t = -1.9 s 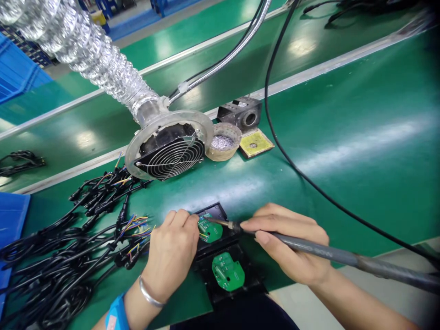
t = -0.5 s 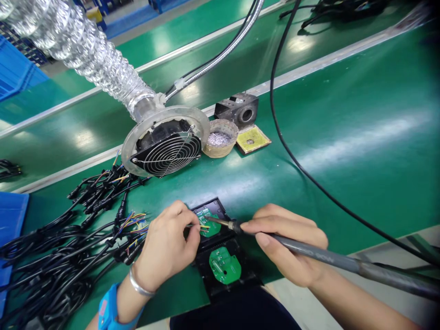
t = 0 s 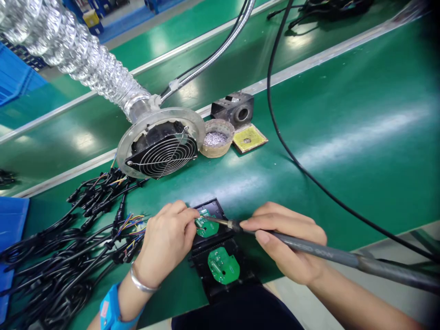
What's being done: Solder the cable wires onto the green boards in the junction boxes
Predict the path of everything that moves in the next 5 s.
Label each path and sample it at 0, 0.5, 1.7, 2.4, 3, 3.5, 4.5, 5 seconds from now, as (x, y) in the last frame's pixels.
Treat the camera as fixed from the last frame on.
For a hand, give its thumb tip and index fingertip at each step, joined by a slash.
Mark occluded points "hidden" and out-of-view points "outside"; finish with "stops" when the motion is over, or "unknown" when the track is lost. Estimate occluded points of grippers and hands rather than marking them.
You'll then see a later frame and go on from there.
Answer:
soldering iron: (309, 247) (294, 267) (311, 269) (314, 263) (307, 258) (301, 269) (260, 244) (241, 251)
short black connector cable: hidden hidden hidden hidden hidden hidden (146, 264) (157, 240)
left hand: (190, 218)/(198, 219) (189, 216)/(198, 217) (189, 222)/(193, 225) (197, 221)/(200, 225) (196, 220)/(200, 225) (197, 219)/(201, 224) (200, 235)/(201, 229) (95, 192)/(95, 184)
right hand: (258, 228)/(242, 229) (255, 243)/(238, 238) (265, 244)/(255, 241) (261, 240)/(253, 236) (257, 237)/(247, 234) (255, 244)/(244, 241) (229, 258)/(228, 250) (216, 247)/(210, 240)

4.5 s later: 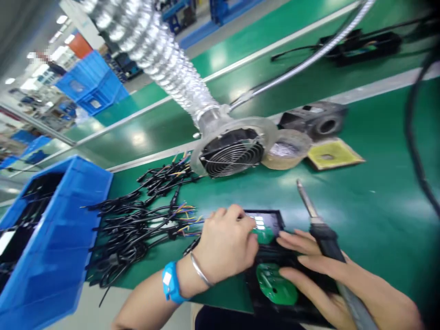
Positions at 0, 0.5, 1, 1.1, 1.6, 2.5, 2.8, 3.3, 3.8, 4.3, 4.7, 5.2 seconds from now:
soldering iron: (337, 266) (308, 263) (316, 270) (315, 271) (390, 319) outside outside outside outside outside outside outside
short black connector cable: (194, 244) (203, 223) stops
short black connector cable: hidden (163, 179) (176, 177) (165, 178) (258, 308) (252, 264) (257, 266) (261, 263) (261, 262) (260, 263) (257, 259) (257, 256)
left hand: (253, 236)/(253, 231) (161, 175)/(161, 169) (171, 180)/(170, 181) (163, 173)/(163, 175) (295, 290)/(274, 268) (250, 250)/(259, 253) (254, 251)/(259, 251) (255, 252)/(261, 248) (254, 250)/(260, 247) (252, 249)/(260, 247) (258, 256)/(261, 255) (255, 252)/(262, 257)
right hand: (287, 268)/(288, 259) (274, 251)/(268, 241) (276, 247)/(271, 242) (277, 245)/(271, 241) (301, 266)/(317, 263) (381, 304)/(438, 295) (410, 326)/(403, 299) (349, 287)/(333, 278) (351, 289)/(331, 278) (374, 322)/(358, 301) (322, 282)/(320, 272) (325, 280)/(314, 271)

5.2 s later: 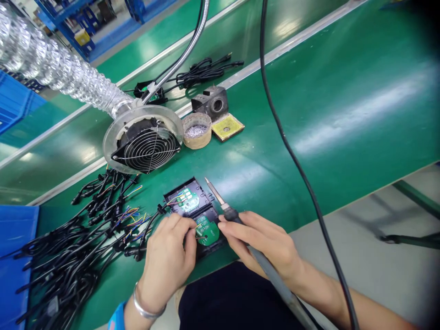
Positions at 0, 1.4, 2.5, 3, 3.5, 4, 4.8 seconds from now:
soldering iron: (259, 257) (304, 248) (289, 282) (264, 253) (262, 255) (313, 254) (302, 249)
short black connector cable: (192, 233) (196, 230) (198, 229) (195, 226) (147, 248) stops
left hand: (190, 230)/(197, 232) (189, 225)/(200, 223) (189, 226)/(200, 225) (188, 231)/(196, 232) (201, 228)/(202, 234) (201, 229)/(204, 237) (199, 229)/(203, 238)
right hand: (232, 229)/(219, 226) (251, 237)/(235, 230) (251, 255)/(232, 251) (235, 225)/(222, 222) (234, 227)/(220, 222) (258, 234)/(244, 218) (255, 242)/(238, 234)

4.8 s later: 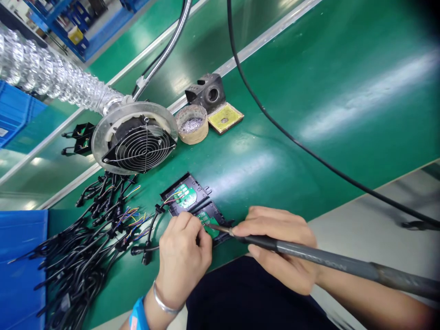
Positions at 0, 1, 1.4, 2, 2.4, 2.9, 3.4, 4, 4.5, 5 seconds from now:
soldering iron: (302, 252) (312, 259) (312, 256) (337, 232) (283, 141) (253, 244) (231, 223) (213, 245) (209, 227) (214, 224)
black junction box with green board: (184, 195) (184, 195) (184, 195) (184, 195) (184, 195) (184, 195) (210, 208) (184, 211) (179, 210) (180, 202)
black junction box with green board: (211, 225) (211, 225) (211, 225) (211, 225) (211, 225) (203, 229) (213, 250) (195, 251) (199, 243) (201, 240)
short black connector cable: (151, 227) (151, 227) (151, 227) (151, 227) (151, 227) (160, 211) (179, 238) (164, 245) (162, 241) hidden
short black connector cable: (146, 249) (145, 250) (144, 251) (145, 251) (145, 252) (169, 238) (188, 248) (171, 267) (170, 257) (187, 255)
left hand: (198, 228)/(202, 238) (198, 228)/(203, 238) (198, 228)/(203, 238) (196, 227)/(202, 238) (197, 227)/(201, 235) (163, 233)/(161, 206) (181, 257)/(196, 251) (172, 268)/(161, 237) (158, 263)/(153, 233) (199, 256)/(190, 209)
right hand: (253, 243)/(234, 236) (258, 245)/(238, 242) (253, 244)/(234, 239) (269, 223)/(255, 216) (226, 132)/(219, 120) (230, 227)/(225, 215) (205, 202)/(196, 192) (200, 228)/(187, 227) (197, 222)/(187, 221) (203, 219)/(188, 215)

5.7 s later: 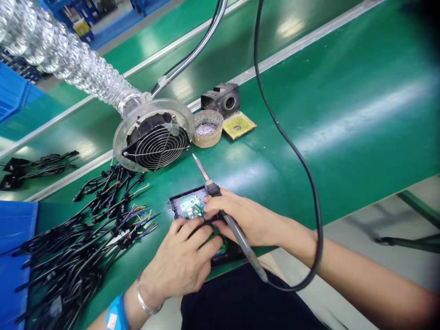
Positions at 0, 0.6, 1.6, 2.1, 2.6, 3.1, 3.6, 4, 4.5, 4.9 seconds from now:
soldering iron: (232, 225) (224, 227) (227, 227) (244, 230) (234, 220) (228, 222) (227, 226) (270, 219) (271, 192) (264, 192)
black junction box with green board: (190, 204) (183, 214) (191, 200) stops
short black connector cable: hidden (168, 243) (162, 256) (162, 256) (162, 256) (162, 256) (162, 256) hidden hidden hidden
short black connector cable: (191, 255) (186, 254) (174, 269) stops
long black cable with colored wires: hidden hidden (45, 249) (172, 220) (172, 215) (169, 218) (171, 215) (176, 208) stops
left hand: (210, 254)/(221, 243) (172, 274)/(175, 246) (44, 247)/(50, 239) (189, 213)/(186, 216) (185, 210)/(178, 213) (182, 209)/(179, 214) (190, 208)/(181, 202) (184, 200)/(184, 204) (183, 196)/(185, 200) (184, 197)/(185, 200)
right hand: (221, 218)/(203, 213) (209, 222)/(198, 221) (214, 218)/(202, 217) (199, 212)/(202, 201) (194, 201)/(198, 193) (189, 201)/(194, 194) (197, 203)/(195, 201) (226, 192)/(212, 177) (227, 195)/(215, 193) (225, 196)/(212, 193)

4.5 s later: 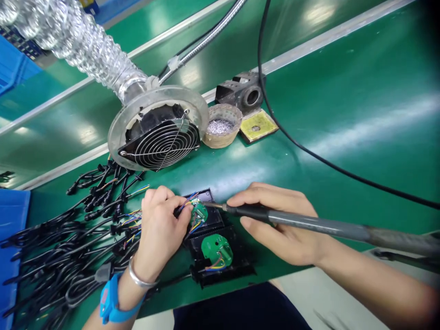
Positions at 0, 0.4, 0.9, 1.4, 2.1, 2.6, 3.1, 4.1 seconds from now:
soldering iron: (309, 223) (299, 221) (300, 220) (311, 222) (305, 226) (315, 224) (329, 222) (306, 234)
right hand: (243, 213)/(230, 210) (241, 214)/(226, 209) (241, 213)/(226, 210) (251, 211)/(236, 207) (242, 215)/(228, 213) (254, 213)/(241, 208) (267, 204)/(262, 181) (240, 217)/(226, 208)

